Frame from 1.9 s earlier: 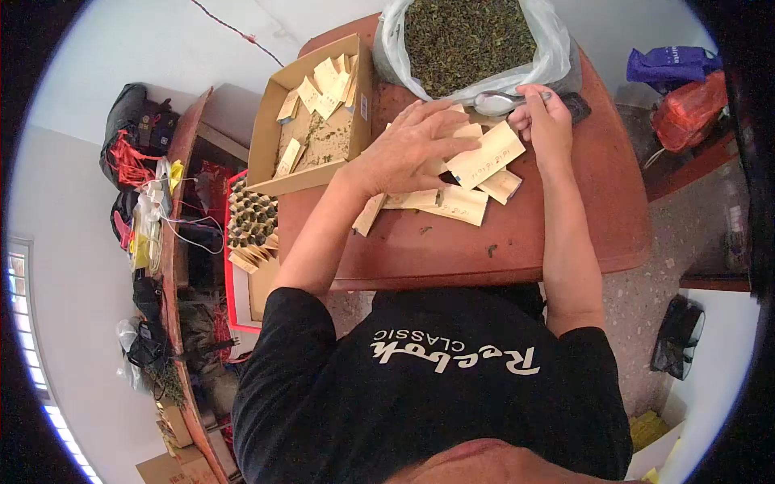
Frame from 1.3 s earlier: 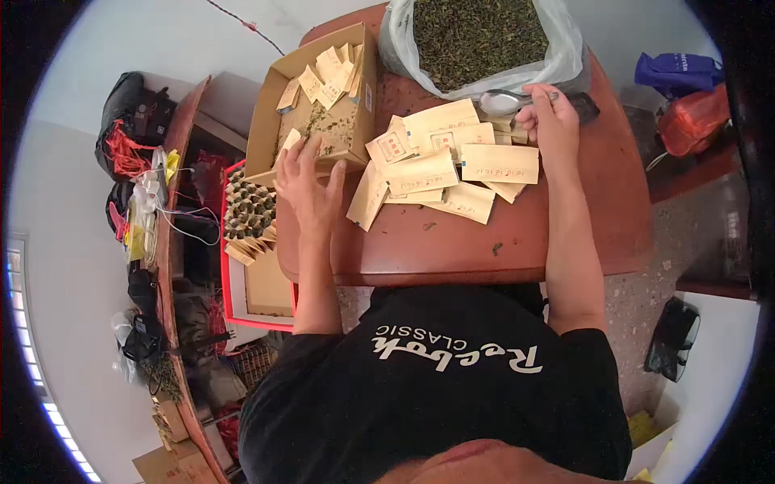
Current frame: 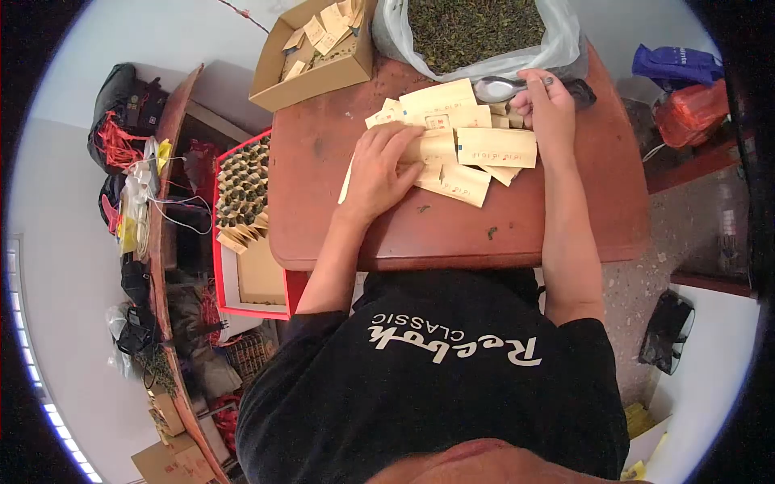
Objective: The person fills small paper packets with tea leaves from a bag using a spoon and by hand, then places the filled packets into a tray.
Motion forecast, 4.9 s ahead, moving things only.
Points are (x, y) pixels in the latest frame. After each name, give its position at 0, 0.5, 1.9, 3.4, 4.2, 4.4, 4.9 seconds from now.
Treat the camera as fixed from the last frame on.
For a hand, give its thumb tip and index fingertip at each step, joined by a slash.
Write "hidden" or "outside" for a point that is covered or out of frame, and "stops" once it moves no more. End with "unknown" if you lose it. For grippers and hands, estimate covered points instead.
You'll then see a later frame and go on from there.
metal spoon: (507, 87) (508, 84) (510, 84) (479, 101) (470, 70) (495, 39) outside
small tan paper packet: (426, 148) (420, 133) (402, 89) (438, 107) (435, 86) (426, 80) (420, 80)
left hand: (417, 165)/(419, 130) (412, 147)/(412, 106) (389, 95)/(400, 79) (443, 124)/(430, 88) (435, 103)/(418, 72) (436, 97)/(412, 68) (433, 98)/(403, 69)
right hand: (530, 75)/(517, 75) (530, 73)/(518, 73) (543, 79)/(530, 76) (517, 87)/(498, 93) (499, 52)/(486, 59) (532, 20)/(516, 26) (497, 17)/(496, 15)

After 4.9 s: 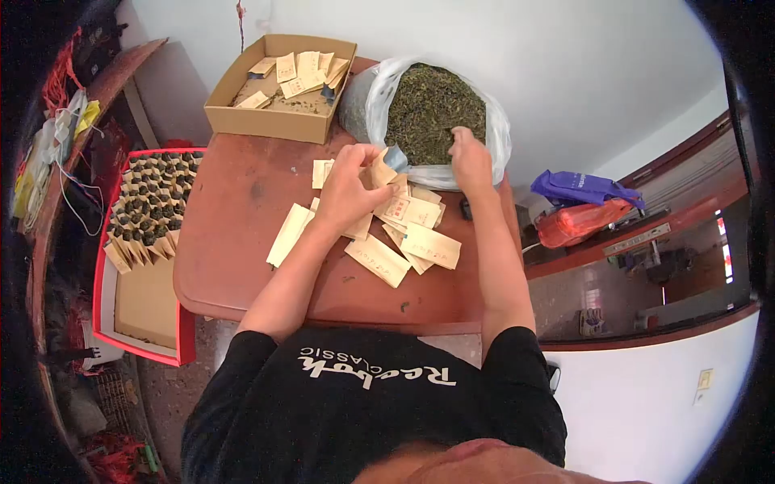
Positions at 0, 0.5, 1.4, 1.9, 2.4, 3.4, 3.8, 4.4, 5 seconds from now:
metal spoon: (454, 117) (446, 83) hidden hidden (451, 144) (427, 153) (422, 154) (441, 156) (447, 151)
right hand: (457, 136)/(454, 132) (460, 82)/(453, 77) (448, 113)/(447, 110) (469, 131)/(463, 132) (462, 134)/(452, 135) (450, 142)/(436, 143) (445, 149)/(438, 146) (454, 145)/(443, 148) (473, 141)/(462, 142)

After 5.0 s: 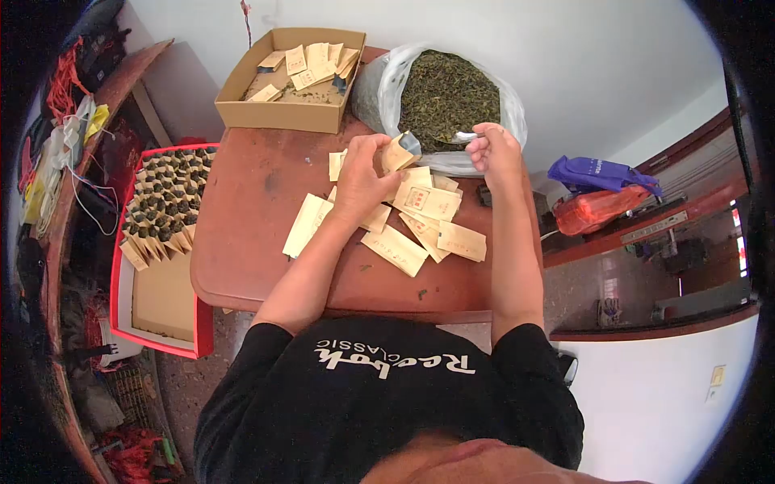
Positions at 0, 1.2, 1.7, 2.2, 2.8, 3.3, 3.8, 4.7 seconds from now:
metal spoon: (461, 137) (480, 133) (462, 135) (454, 135) (426, 136) (488, 147) (510, 175) (492, 175)
small tan paper packet: (398, 154) (398, 152) (398, 153) (398, 153) (394, 154) (395, 148) (253, 163) (187, 243)
left hand: (398, 173)/(386, 141) (398, 172)/(385, 143) (398, 172)/(385, 143) (401, 173)/(386, 143) (400, 172)/(384, 142) (398, 169)/(379, 138) (264, 185)/(229, 160) (196, 247)/(182, 243)
right hand: (488, 127)/(476, 128) (494, 126)/(492, 127) (480, 129)/(470, 128) (479, 125)/(466, 126) (445, 140)/(441, 135) (518, 156)/(512, 147) (532, 183)/(523, 172) (514, 180)/(507, 172)

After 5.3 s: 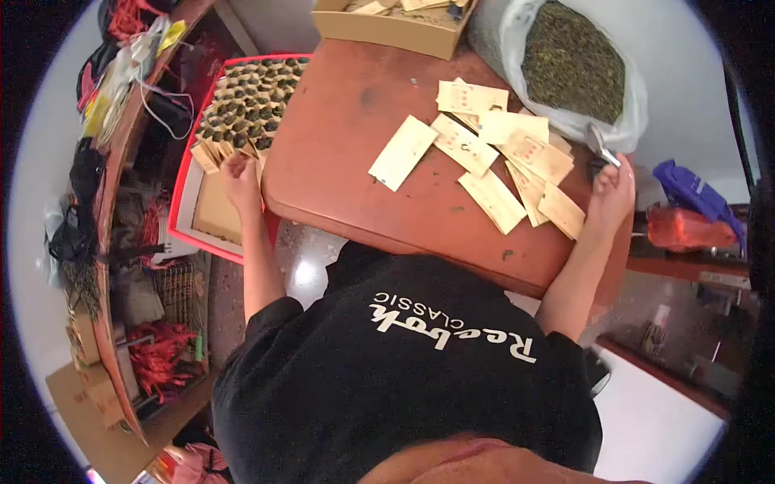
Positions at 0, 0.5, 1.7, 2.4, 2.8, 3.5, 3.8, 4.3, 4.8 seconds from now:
metal spoon: (602, 148) (605, 149) (564, 148) (588, 132) (588, 122) (587, 108) (581, 108) (581, 109) (572, 103)
small tan paper packet: (402, 152) (413, 149) (516, 126) (520, 107) (513, 99) (517, 99) (518, 99) (517, 98) (522, 104)
left hand: (252, 158)/(241, 152) (417, 177)/(409, 128) (513, 141)/(532, 110) (516, 122)/(522, 89) (509, 116)/(511, 83) (512, 117)/(512, 83) stops
right hand: (625, 164)/(616, 152) (631, 167)/(621, 156) (591, 156)/(574, 148) (621, 145)/(607, 137) (591, 93)/(578, 98) (614, 108)/(600, 103) (608, 105)/(595, 103) (609, 106)/(594, 105) (590, 94)/(576, 96)

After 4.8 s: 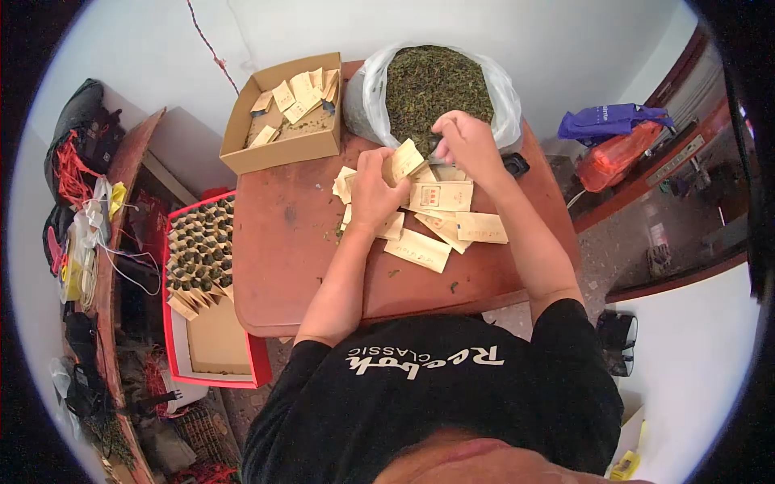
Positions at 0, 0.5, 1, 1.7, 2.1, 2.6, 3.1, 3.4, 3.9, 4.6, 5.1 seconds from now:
metal spoon: (436, 139) (426, 139) (429, 135) (434, 129) (428, 126) (441, 126) (453, 126) (455, 122) (440, 134) (447, 120) (451, 122)
right hand: (445, 122)/(437, 131) (438, 122)/(436, 125) (416, 149)/(414, 148) (461, 115)/(449, 116) (439, 121)/(432, 116) (468, 115)/(464, 116) (468, 114)/(457, 117) (474, 109)/(464, 113) (459, 113)/(448, 120) (467, 105)/(460, 111) (450, 126)/(442, 130)

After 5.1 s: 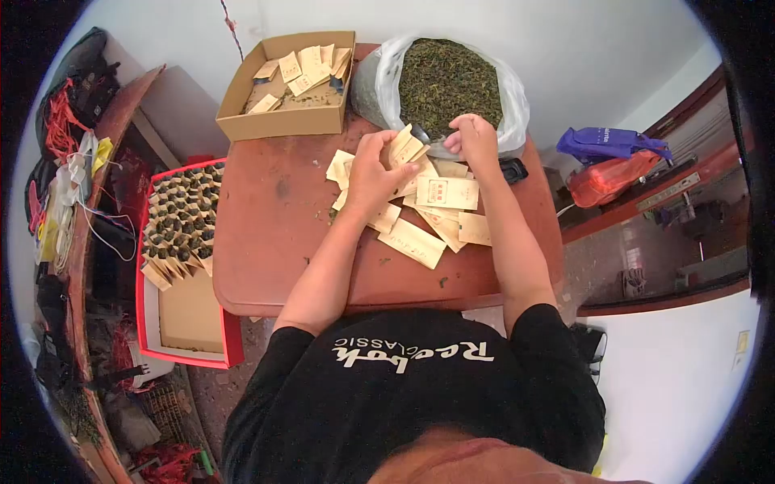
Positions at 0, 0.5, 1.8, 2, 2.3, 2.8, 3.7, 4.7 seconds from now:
metal spoon: (465, 119) (467, 121) (418, 128) (422, 133) (463, 117) (525, 161) (517, 165) (515, 167)
small tan paper packet: (407, 145) (407, 146) (401, 143) (402, 143) (397, 141) (351, 137) (195, 267) (186, 265)
left hand: (414, 168)/(396, 138) (414, 167)/(397, 137) (414, 161)/(393, 132) (415, 160)/(394, 131) (412, 157)/(389, 128) (371, 156)/(338, 127) (206, 268)/(187, 265) (200, 267)/(181, 267)
right hand: (461, 122)/(452, 125) (489, 113)/(479, 114) (438, 134)/(431, 128) (445, 139)/(439, 135) (498, 130)/(486, 123) (546, 172)/(540, 162) (541, 176)/(533, 167) (538, 177)/(531, 170)

